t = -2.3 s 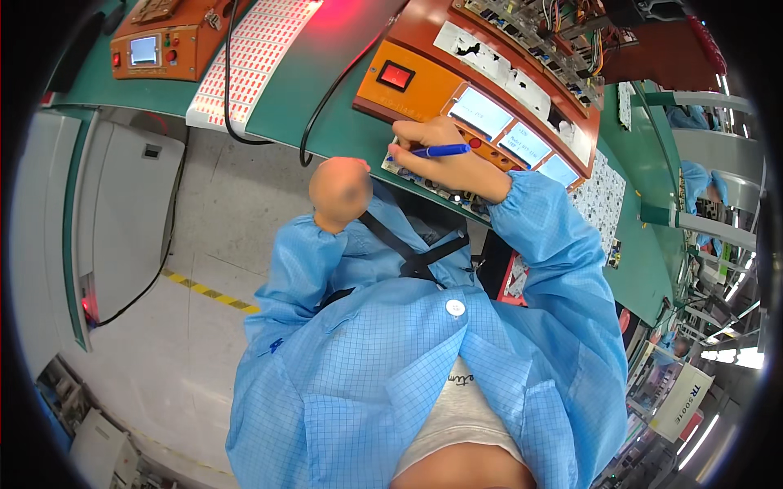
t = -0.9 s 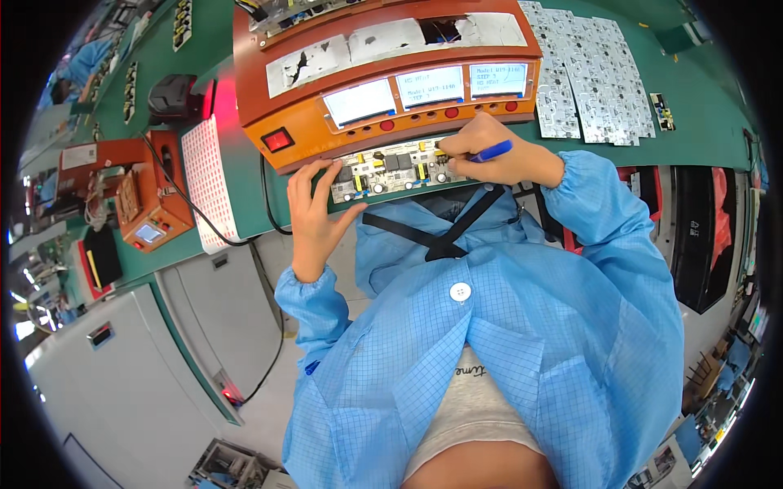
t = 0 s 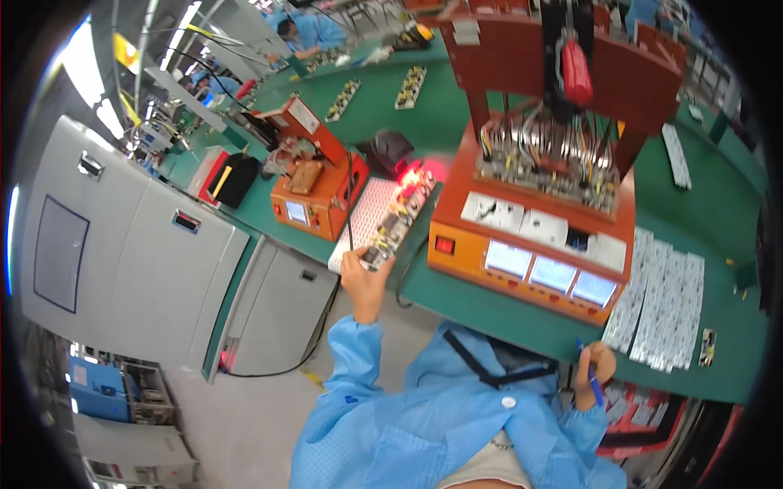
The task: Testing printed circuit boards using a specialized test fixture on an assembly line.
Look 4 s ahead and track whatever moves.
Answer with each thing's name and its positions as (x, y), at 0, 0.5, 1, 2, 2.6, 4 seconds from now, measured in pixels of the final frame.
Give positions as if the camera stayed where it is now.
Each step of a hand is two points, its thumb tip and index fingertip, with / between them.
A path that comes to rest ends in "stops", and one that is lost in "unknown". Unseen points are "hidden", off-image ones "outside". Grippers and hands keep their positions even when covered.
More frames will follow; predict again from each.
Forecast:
blue marker pen: (591, 374) (586, 369) (582, 373) (581, 372) (580, 370) (618, 313)
long circuit board panel: (399, 220) (409, 212) (423, 184) (428, 180) (439, 161) hidden
left hand: (390, 260)/(365, 252) (399, 256)/(376, 245) (414, 223)/(394, 212) (417, 220)/(400, 206) (428, 196)/(413, 182) (565, 72)/(566, 53)
right hand: (585, 349)/(586, 359) (583, 343)/(584, 355) (581, 345)/(582, 358) (580, 345)/(580, 358) (580, 344)/(581, 356) (620, 284)/(621, 276)

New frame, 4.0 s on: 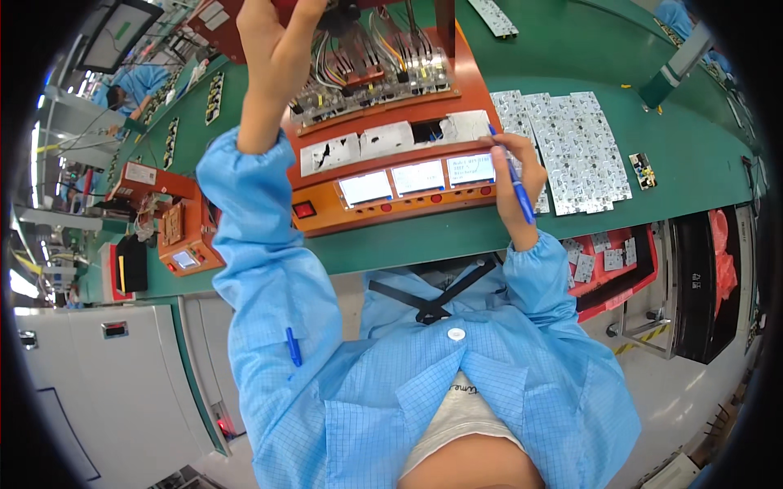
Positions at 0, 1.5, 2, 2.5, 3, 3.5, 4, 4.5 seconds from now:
blue marker pen: (514, 180) (515, 181) (514, 180) (518, 177) (466, 92) (525, 232) (514, 62) (481, 25)
long circuit board panel: hidden hidden hidden (393, 80) (375, 84) (406, 194) (421, 246) (421, 246)
long circuit board panel: (492, 15) (492, 15) (492, 15) (492, 15) (492, 15) (492, 15) (492, 15) (475, 15)
right hand: (499, 151)/(497, 143) (502, 153)/(498, 142) (501, 152)/(500, 141) (500, 148)/(495, 138) (447, 84)/(458, 75) (491, 225)/(506, 219) (494, 59)/(502, 50) (473, 33)/(489, 20)

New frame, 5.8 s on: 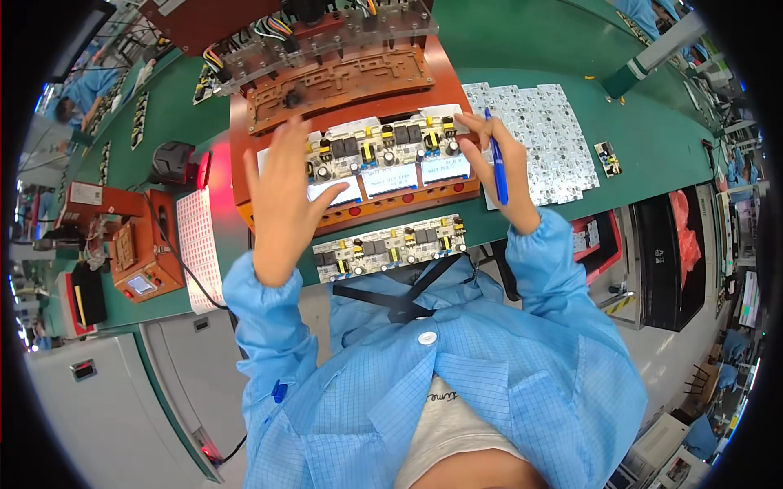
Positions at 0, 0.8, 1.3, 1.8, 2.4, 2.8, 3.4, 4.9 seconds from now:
blue marker pen: (497, 161) (464, 96) (449, 71) (401, 9) (343, 240) (361, 233) (423, 230) (517, 237)
long circuit board panel: (390, 248) (390, 248) (390, 248) (390, 248) (390, 248) (390, 248) (390, 248) (218, 220)
long circuit board panel: (382, 143) (335, 81) (327, 81) hidden hidden hidden hidden hidden
left hand: (327, 173)/(305, 128) (271, 132)/(255, 120) (240, 204)/(213, 197) (274, 288)/(259, 291) (340, 279)/(324, 289) (338, 279)/(324, 289) (334, 283)/(318, 283) (238, 268)/(214, 279)
right hand: (465, 144)/(486, 150) (431, 91)/(448, 76) unknown

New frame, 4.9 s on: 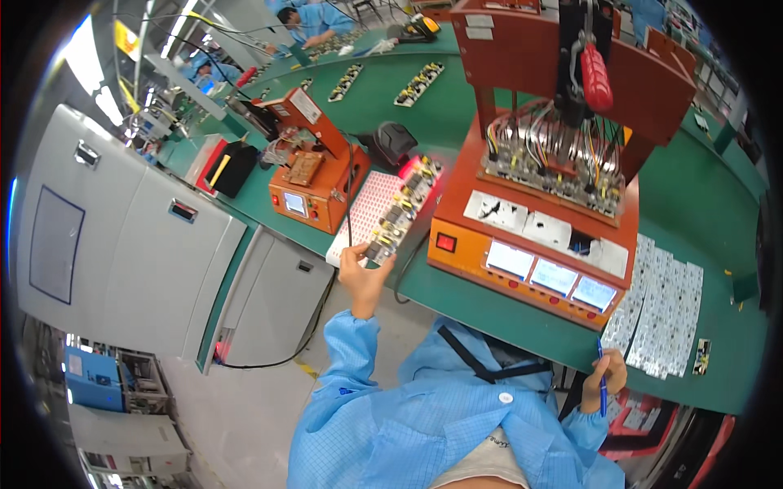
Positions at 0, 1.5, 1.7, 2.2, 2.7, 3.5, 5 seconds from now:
blue marker pen: (602, 379) (596, 374) (595, 374) (594, 376) (597, 378) (620, 328) hidden
long circuit board panel: (403, 210) (425, 180) (430, 167) (433, 159) (460, 102) hidden hidden
left hand: (390, 255)/(366, 248) (413, 222)/(394, 212) (420, 203)/(401, 192) (423, 194)/(406, 184) (462, 103)/(442, 96) (618, 96)/(631, 55) (630, 107)/(630, 91)
right hand: (605, 356)/(600, 363) (598, 352)/(595, 359) (599, 352)/(594, 361) (599, 353)/(596, 361) (600, 356)/(595, 366) (621, 301)/(629, 289) unknown

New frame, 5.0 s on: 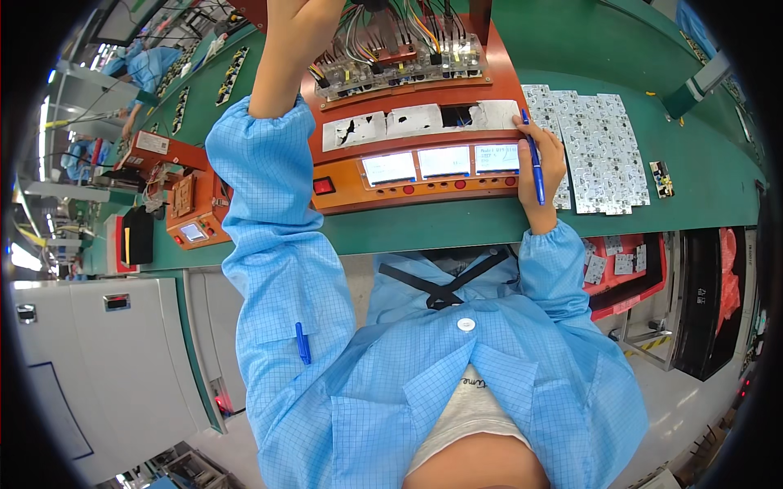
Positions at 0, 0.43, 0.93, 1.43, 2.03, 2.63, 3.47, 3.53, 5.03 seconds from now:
blue marker pen: hidden (535, 161) (535, 161) (534, 158) (544, 158) (513, 71) (544, 218) (548, 202) (599, 202)
long circuit board panel: hidden hidden hidden hidden (398, 70) (409, 64) (430, 222) stops
long circuit board panel: (543, 116) (543, 116) (543, 116) (543, 116) (543, 116) (543, 116) (543, 116) (543, 116) (476, 182)
left hand: outside outside outside outside outside (350, 94)/(325, 82) (374, 252)/(352, 236) (373, 251)/(353, 238) (470, 197)/(497, 181)

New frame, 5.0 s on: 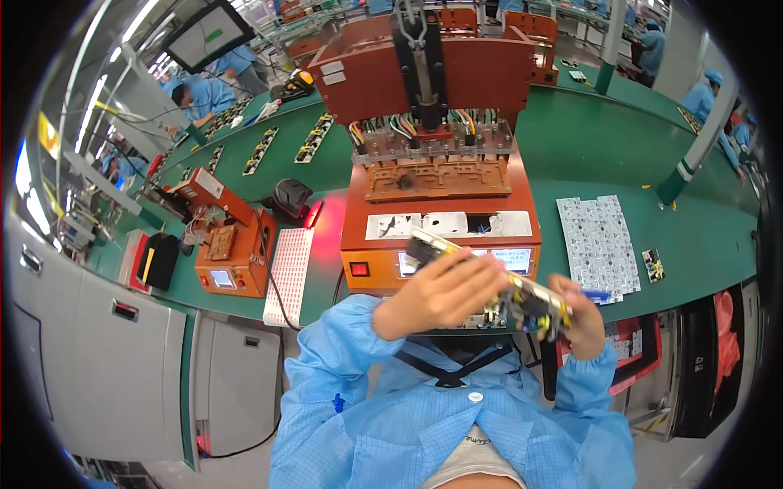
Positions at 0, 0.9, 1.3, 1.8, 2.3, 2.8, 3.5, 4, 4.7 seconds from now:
blue marker pen: (590, 295) (524, 268) (512, 207) (531, 39) outside (439, 264) (414, 305) (464, 304) (505, 305)
long circuit board panel: (475, 318) (475, 318) (475, 318) (475, 318) (475, 318) (475, 318) (475, 318) (475, 318) (421, 309)
long circuit board panel: (492, 281) (438, 228) (437, 176) (439, 177) hidden hidden hidden hidden hidden
toggle clamp lever with red handle: (407, 6) hidden hidden hidden (419, 2) (416, 86) hidden hidden hidden
left hand: (485, 293)/(508, 281) (379, 264)/(367, 251) (374, 207)/(365, 188) (369, 219)/(358, 196) (350, 297)/(337, 286) (387, 331)/(379, 327) (393, 338)/(385, 336) (391, 339)/(385, 336) (394, 330)/(388, 298)
right hand: (567, 296)/(562, 303) (505, 262)/(522, 259) (499, 204)/(510, 192) outside/(500, 9) outside (401, 265)/(398, 251) (391, 318)/(404, 310) (436, 313)/(452, 311) (479, 310)/(493, 309)

